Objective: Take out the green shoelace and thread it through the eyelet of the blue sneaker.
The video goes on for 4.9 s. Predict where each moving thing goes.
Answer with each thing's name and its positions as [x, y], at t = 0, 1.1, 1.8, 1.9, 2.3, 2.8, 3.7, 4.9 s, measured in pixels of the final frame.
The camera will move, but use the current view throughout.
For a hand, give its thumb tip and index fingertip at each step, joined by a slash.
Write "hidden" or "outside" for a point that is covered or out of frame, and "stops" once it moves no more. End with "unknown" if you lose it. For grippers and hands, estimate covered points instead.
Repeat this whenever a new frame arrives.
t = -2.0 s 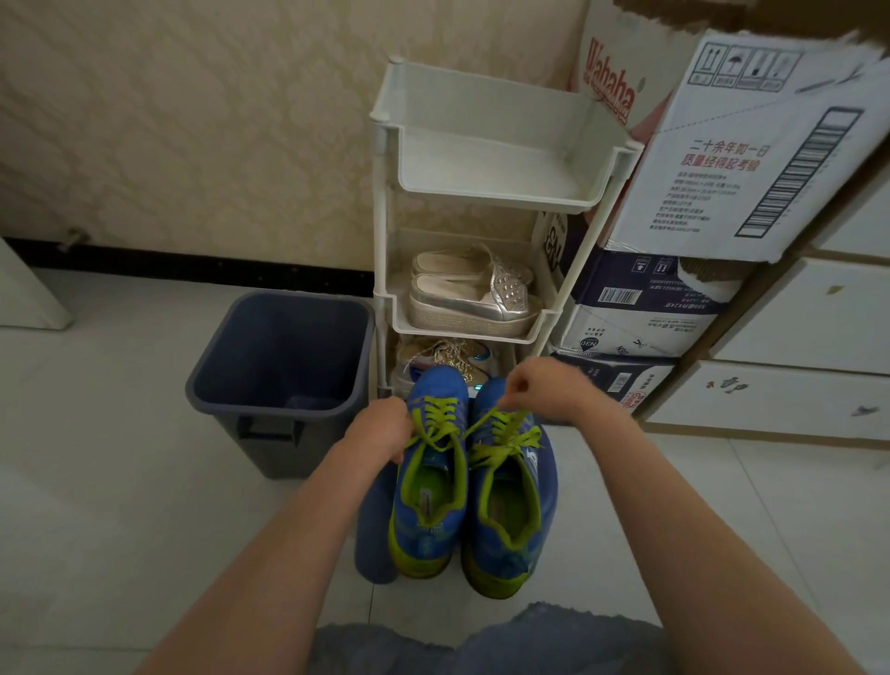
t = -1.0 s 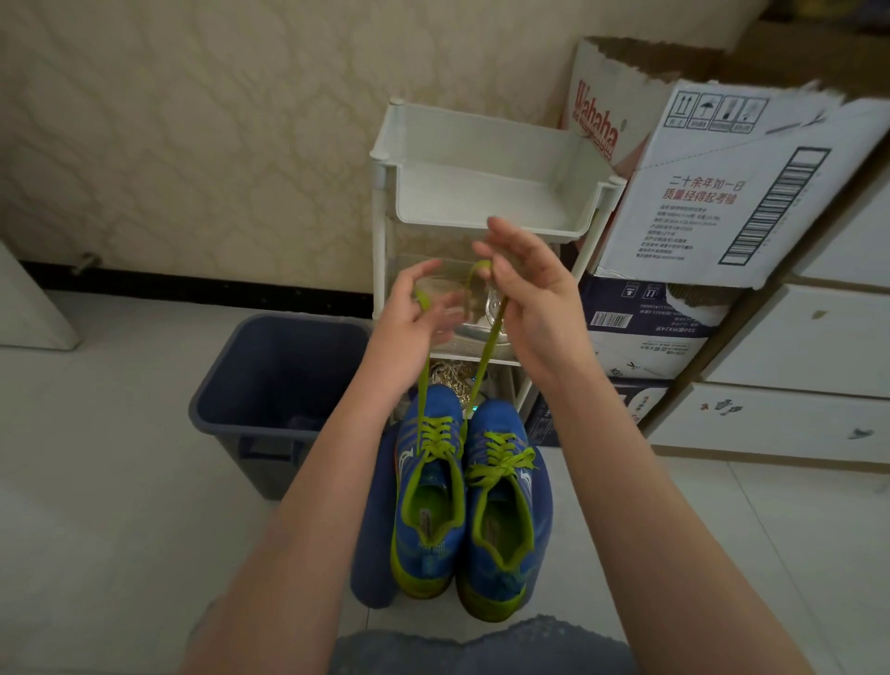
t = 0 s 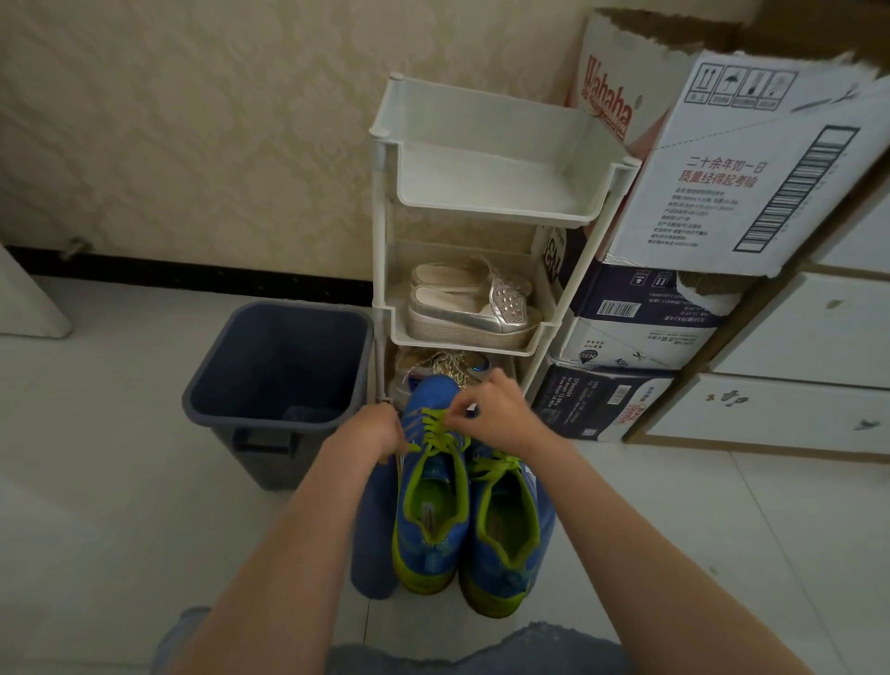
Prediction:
left hand: [410, 448]/[401, 451] [388, 363]/[403, 364] [465, 288]/[435, 223] [477, 285]/[434, 227] [490, 294]/[506, 268] [391, 377]/[399, 375] [437, 432]/[424, 439] [429, 407]/[439, 421]
right hand: [443, 415]/[443, 415] [485, 386]/[479, 372] [530, 245]/[501, 250] [537, 208]/[507, 197] [476, 224]/[472, 183] [475, 328]/[460, 333] [452, 439]/[446, 434] [448, 422]/[449, 433]

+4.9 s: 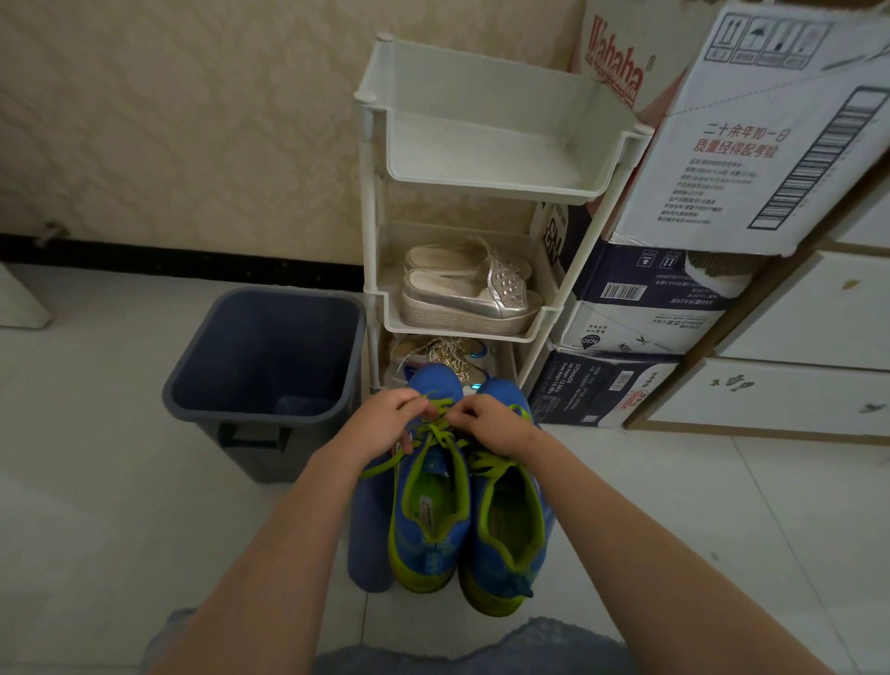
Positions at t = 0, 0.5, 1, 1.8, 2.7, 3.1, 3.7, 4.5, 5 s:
left hand: [425, 399]/[436, 413] [430, 403]/[438, 409] [436, 409]/[422, 411] [427, 401]/[427, 406] [407, 395]/[414, 402] [407, 387]/[414, 399] [430, 398]/[428, 390] [429, 393]/[423, 393] [400, 383]/[405, 398]
right hand: [445, 414]/[446, 425] [444, 419]/[450, 422] [458, 398]/[455, 419] [451, 403]/[443, 406] [434, 395]/[446, 404] [444, 409]/[442, 409] [451, 384]/[447, 400] [447, 397]/[437, 397] [445, 401]/[441, 403]

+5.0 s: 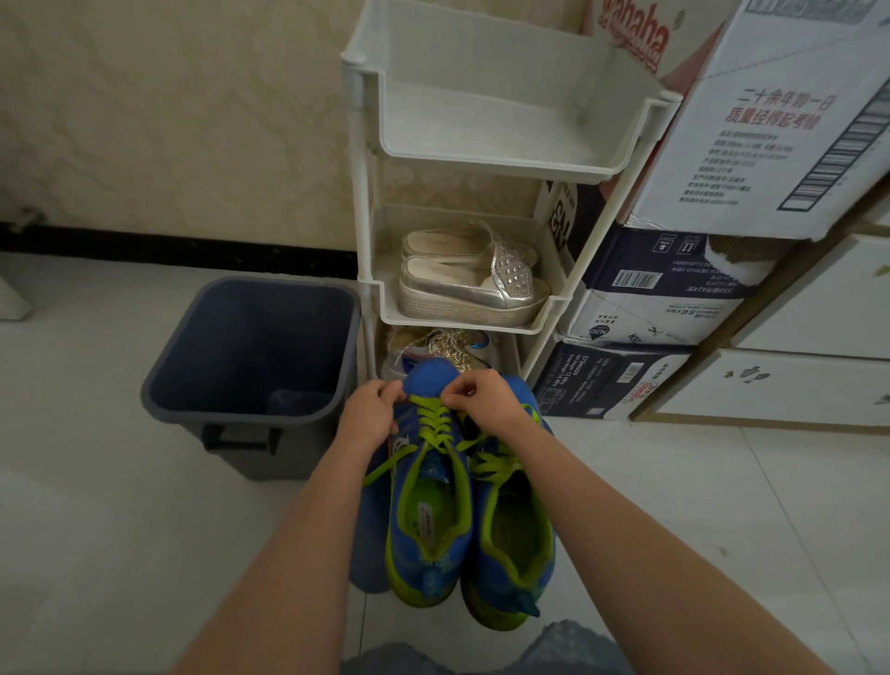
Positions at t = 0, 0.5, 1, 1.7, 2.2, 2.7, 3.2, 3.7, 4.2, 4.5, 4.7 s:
left hand: [398, 380]/[404, 395] [424, 403]/[412, 403] [432, 421]/[410, 402] [438, 429]/[413, 413] [423, 423]/[412, 414] [424, 421]/[408, 402] [429, 425]/[413, 396] [407, 427]/[428, 380] [415, 421]/[420, 381] stops
right hand: [446, 399]/[442, 400] [448, 395]/[446, 400] [440, 395]/[434, 398] [454, 407]/[457, 405] [447, 395]/[438, 396] [458, 416]/[456, 404] [450, 404]/[482, 415] [457, 394]/[475, 411] [454, 393]/[466, 410] [457, 394]/[474, 410] [450, 395]/[472, 415]

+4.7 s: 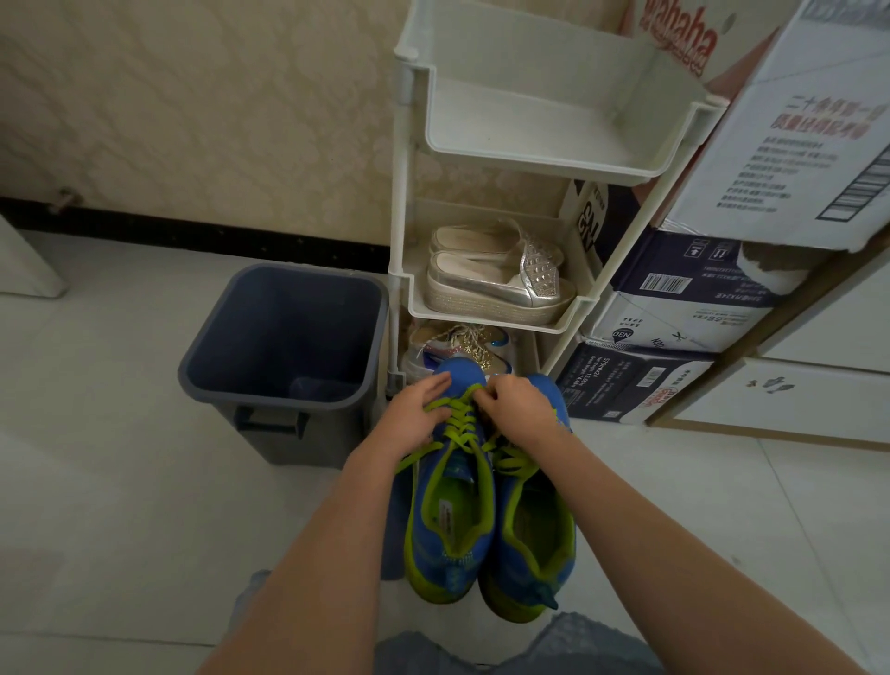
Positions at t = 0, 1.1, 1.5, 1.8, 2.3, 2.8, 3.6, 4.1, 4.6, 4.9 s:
left hand: [444, 411]/[448, 374] [444, 394]/[449, 390] [425, 397]/[438, 398] [445, 403]/[445, 399] [439, 393]/[444, 393] [437, 429]/[435, 394] [438, 430]/[436, 394] [439, 420]/[441, 419] [447, 420]/[449, 419] [453, 404]/[459, 408]
right hand: [475, 390]/[496, 410] [466, 410]/[471, 407] [473, 412]/[480, 414] [471, 414]/[471, 413] [469, 421]/[469, 416] [457, 397]/[455, 391] [470, 409]/[472, 406] [484, 419]/[486, 415] [479, 430]/[472, 417] [475, 432]/[477, 423]

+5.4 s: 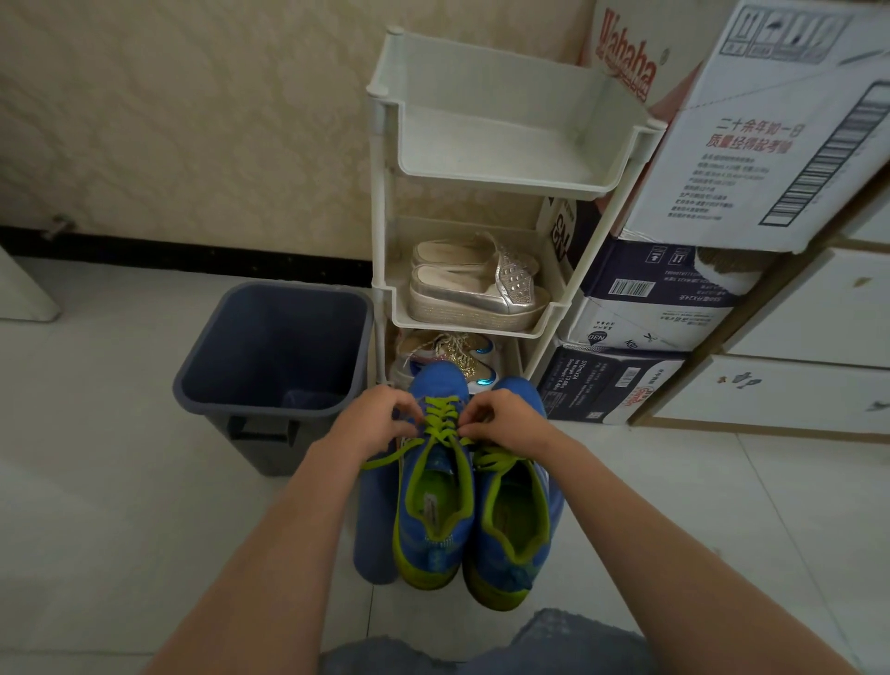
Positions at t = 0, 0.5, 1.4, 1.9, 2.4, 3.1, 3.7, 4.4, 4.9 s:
green shoelace: [441, 420] [437, 419] [434, 423] [440, 416] [440, 419] [438, 418] [446, 415] [449, 401] [452, 399]
left hand: [418, 430]/[425, 419] [421, 403]/[419, 399] [419, 427]/[425, 423] [413, 424]/[426, 416] [418, 426]/[432, 422] [370, 401]/[358, 427] [451, 192]/[447, 111] [463, 182]/[419, 129] [499, 226]/[471, 138]
right hand: [459, 431]/[460, 426] [454, 428]/[452, 422] [434, 406]/[434, 411] [465, 416]/[456, 408] [451, 415]/[453, 416] [448, 458]/[470, 431] [497, 247]/[485, 212] [493, 179]/[526, 116] [463, 175]/[476, 123]

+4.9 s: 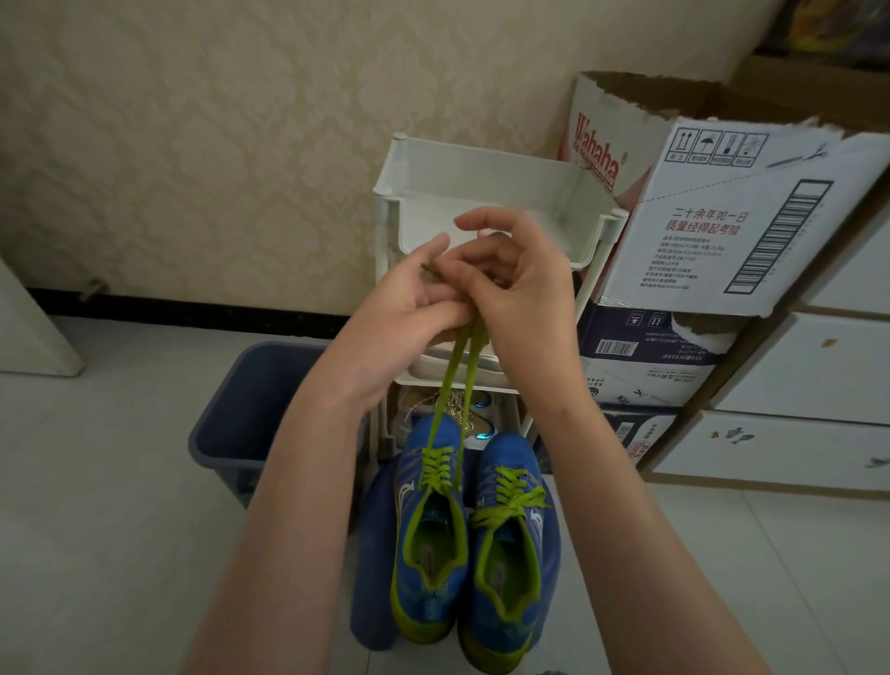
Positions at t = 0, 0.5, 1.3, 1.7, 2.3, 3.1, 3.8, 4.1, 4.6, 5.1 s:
green shoelace: [438, 457] [440, 457] [436, 464] [437, 463] [436, 467] [434, 471] [438, 473] stops
left hand: [477, 308]/[455, 236] [484, 294]/[483, 256] [461, 334]/[472, 336] [460, 360]/[479, 346] [418, 342]/[425, 337] [425, 493]/[419, 475] [423, 492]/[421, 487] [404, 491]/[400, 499] [430, 424]/[443, 438] [458, 452]/[458, 465]
right hand: [446, 270]/[455, 233] [468, 300]/[460, 274] [469, 320]/[459, 333] [453, 387]/[427, 353] [486, 391]/[482, 383] [461, 492]/[459, 484] [471, 472]/[460, 458] [476, 483]/[476, 489] [456, 468]/[459, 465] [421, 431]/[433, 418]

